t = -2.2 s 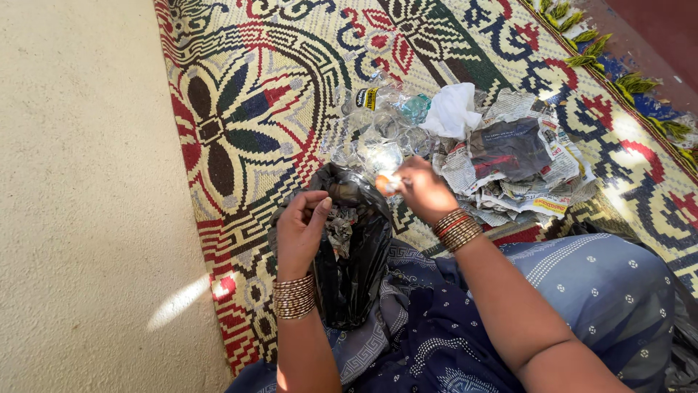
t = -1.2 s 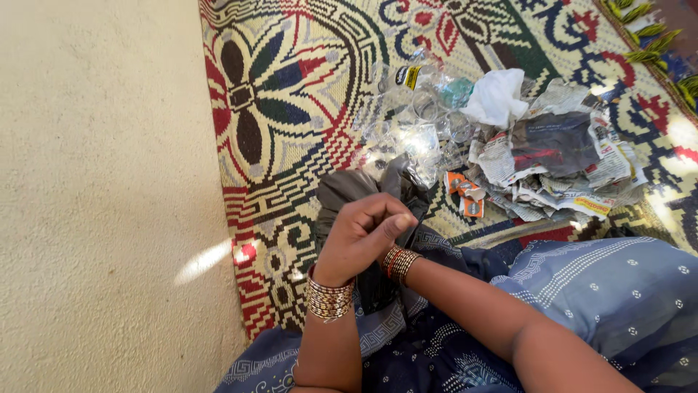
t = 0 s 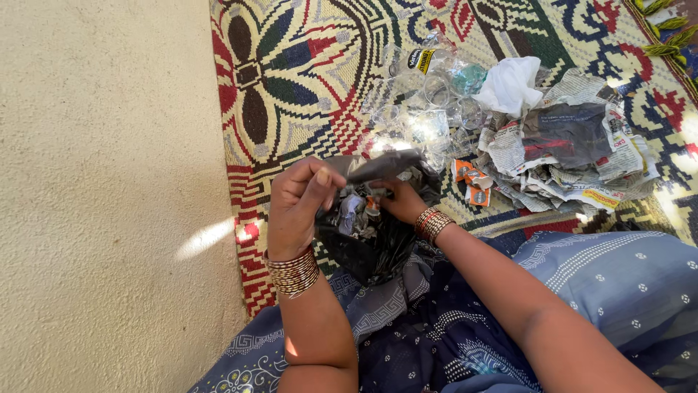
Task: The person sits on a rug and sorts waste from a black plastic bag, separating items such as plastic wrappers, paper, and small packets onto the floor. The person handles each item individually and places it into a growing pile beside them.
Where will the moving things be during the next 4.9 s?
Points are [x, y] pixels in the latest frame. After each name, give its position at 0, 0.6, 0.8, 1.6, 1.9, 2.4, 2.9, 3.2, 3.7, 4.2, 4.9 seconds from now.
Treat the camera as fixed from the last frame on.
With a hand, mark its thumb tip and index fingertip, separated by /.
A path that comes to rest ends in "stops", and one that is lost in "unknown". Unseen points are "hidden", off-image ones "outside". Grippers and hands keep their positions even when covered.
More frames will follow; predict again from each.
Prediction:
black plastic bag: [371, 218] [371, 219] [374, 228] [374, 228] [374, 228] [374, 228] [374, 228] [374, 228] [374, 228] [396, 207] [383, 213]
newspaper scrap with red and yellow advert: hidden [395, 172] [396, 173] [405, 191] [403, 210] [389, 195] [362, 135] [316, 147] [352, 152] [500, 122] [577, 158]
left hand: [323, 170]/[339, 183] [385, 183]/[376, 177] [380, 177]/[378, 178] [397, 181]/[388, 176] [365, 168]/[356, 178] [338, 151]/[337, 161] [368, 172]/[369, 166] [326, 161]/[319, 167] [354, 169]/[351, 156] [384, 141]/[375, 143] [319, 187]/[333, 173]
right hand: [375, 201]/[370, 187] [404, 169]/[394, 162] [400, 172]/[398, 155] [417, 181]/[407, 154] [433, 182]/[416, 183] [413, 188]/[400, 165] [379, 126]/[378, 102] [330, 146]/[328, 143] [367, 153]/[376, 150] [516, 110]/[521, 105] [565, 159]/[574, 145]

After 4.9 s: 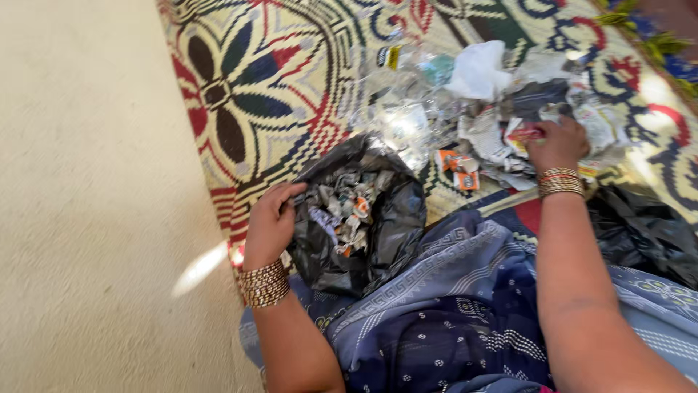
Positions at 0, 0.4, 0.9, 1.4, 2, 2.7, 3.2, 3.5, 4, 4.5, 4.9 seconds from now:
black plastic bag: [358, 216] [341, 221] [339, 222] [342, 227] [358, 252] stops
large lined white paper: [324, 223] [324, 223] [336, 215] [348, 208] [353, 198] [346, 201] [344, 196] [346, 194] [352, 197] [354, 201] [358, 201]
left hand: [289, 202]/[300, 187] [286, 219]/[291, 190] [284, 228]/[292, 196] [302, 197]/[308, 186] [358, 209]/[327, 175] [325, 194]/[332, 191] [335, 196]/[324, 190] [338, 194]/[339, 195] [320, 190]/[318, 198] [334, 197]/[327, 199] [345, 200]/[341, 199]
right hand: [526, 135]/[532, 121] [422, 151]/[421, 142] [326, 245]/[310, 224] [360, 202]/[353, 192] [358, 177]/[357, 174] [357, 190]/[348, 179] [360, 189]/[350, 182] [351, 196]/[358, 180] [387, 171]/[371, 170] [366, 177]/[371, 172] [368, 179]/[356, 183]

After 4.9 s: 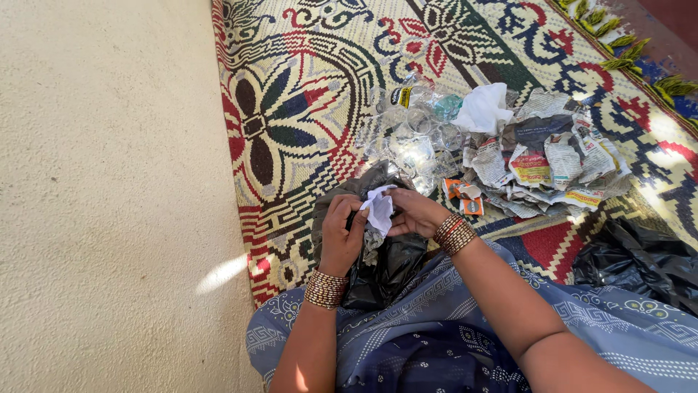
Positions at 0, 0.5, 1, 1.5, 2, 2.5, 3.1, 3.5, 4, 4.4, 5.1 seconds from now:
black plastic bag: [376, 247] [376, 247] [376, 247] [384, 227] [379, 227] [360, 227] [363, 230] [369, 237] stops
large lined white paper: [378, 207] [367, 206] [382, 216] [514, 139] [529, 160] [521, 158] [516, 161] stops
newspaper scrap with small colour pictures: hidden hidden hidden hidden hidden hidden [360, 225] [359, 200] [347, 205] [346, 210] [347, 197]
left hand: [367, 209]/[364, 209] [312, 198]/[318, 215] [331, 205]/[334, 217] [332, 206]/[338, 209] [338, 208]/[329, 199] [308, 213]/[304, 194] [325, 207]/[325, 194] [344, 211]/[346, 203] [356, 212]/[351, 208] [352, 209]/[348, 208] [330, 201]/[331, 208]
right hand: [388, 196]/[378, 200] [408, 221]/[382, 193] [387, 222]/[376, 203] [504, 162]/[545, 122] [495, 168]/[517, 140] [491, 172]/[520, 133] [371, 241]/[368, 233] [378, 205]/[391, 201] [377, 201]/[380, 201] [381, 204]/[377, 198] [415, 177]/[413, 179]

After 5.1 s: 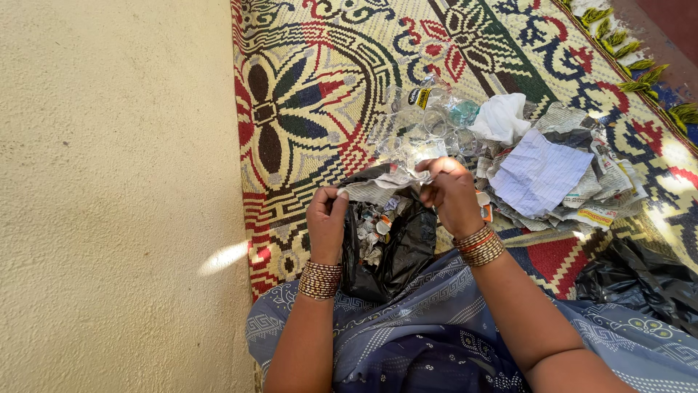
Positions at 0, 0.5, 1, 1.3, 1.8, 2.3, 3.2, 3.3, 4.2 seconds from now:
newspaper scrap with small colour pictures: [384, 184] [393, 187] [434, 180] [443, 173] [569, 155] [568, 164] [553, 180] stops
left hand: [345, 193]/[345, 199] [362, 196]/[356, 198] [380, 216]/[379, 210] [388, 220]/[387, 214] [383, 213]/[379, 208] [359, 199]/[357, 188] [348, 201]/[353, 186] [351, 201]/[357, 186] [370, 205]/[364, 205]
right hand: [433, 175]/[431, 177] [408, 199]/[410, 190] [453, 168]/[451, 168] [431, 188]/[443, 157] [548, 166]/[610, 142] [527, 173]/[564, 152] [415, 207]/[413, 209] [405, 221]/[401, 219] [395, 195]/[394, 191]

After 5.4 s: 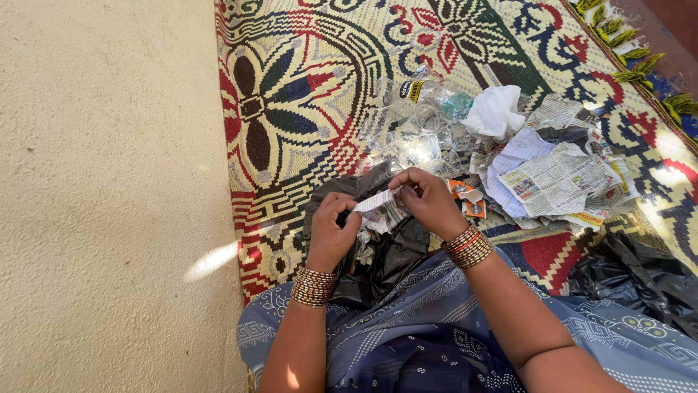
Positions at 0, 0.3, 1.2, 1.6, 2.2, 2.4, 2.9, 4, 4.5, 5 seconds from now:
black plastic bag: [374, 238] [374, 238] [382, 231] [371, 224] [365, 227] [365, 229] [370, 239] stops
newspaper scrap with red and teal stripes: [381, 207] [380, 209] [571, 136] [541, 145] [538, 153] stops
small orange packet: [375, 219] [375, 219] [375, 219] [375, 219] [375, 219] [375, 219] [376, 201] [367, 200] [357, 209] [370, 217]
left hand: [357, 210]/[357, 207] [354, 207]/[354, 206] [360, 202]/[356, 206] [327, 192]/[327, 193] [318, 192]/[319, 193] [328, 194]/[328, 193] [368, 214]/[353, 199] [362, 204]/[356, 207] [359, 210]/[354, 207] [367, 224]/[363, 216]
right hand: [400, 192]/[395, 188] [404, 197]/[391, 199] [550, 157]/[559, 146] [505, 169]/[518, 146] [484, 145]/[490, 145] [390, 220]/[382, 217] [384, 203]/[381, 195] [370, 214]/[374, 210] [367, 214]/[373, 210] [382, 217]/[374, 212]

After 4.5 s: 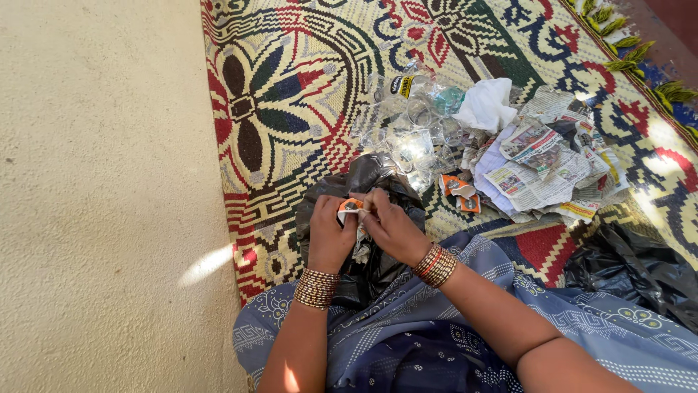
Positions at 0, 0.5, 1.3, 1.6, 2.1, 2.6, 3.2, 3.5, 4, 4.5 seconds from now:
small orange packet: [351, 207] [365, 215] [423, 188] [445, 178] stops
small lined white paper: [378, 196] [378, 196] [378, 196] [376, 198] [367, 194] [353, 198] [350, 203] [358, 208] [360, 214] [359, 201]
left hand: [354, 208]/[349, 205] [363, 222]/[359, 214] [309, 205]/[313, 193] [323, 214]/[333, 197] [336, 202]/[336, 194] [353, 208]/[355, 199] [320, 201]/[338, 197] [338, 202]/[339, 198] [338, 200]/[325, 201] [357, 205]/[356, 199]
right hand: [362, 212]/[368, 208] [377, 215]/[369, 210] [439, 178]/[427, 167] [374, 221]/[363, 203] [377, 208]/[373, 203] [363, 211]/[358, 192] [381, 198]/[377, 195] [378, 205]/[376, 200] [374, 206]/[372, 172] [365, 212]/[364, 190]

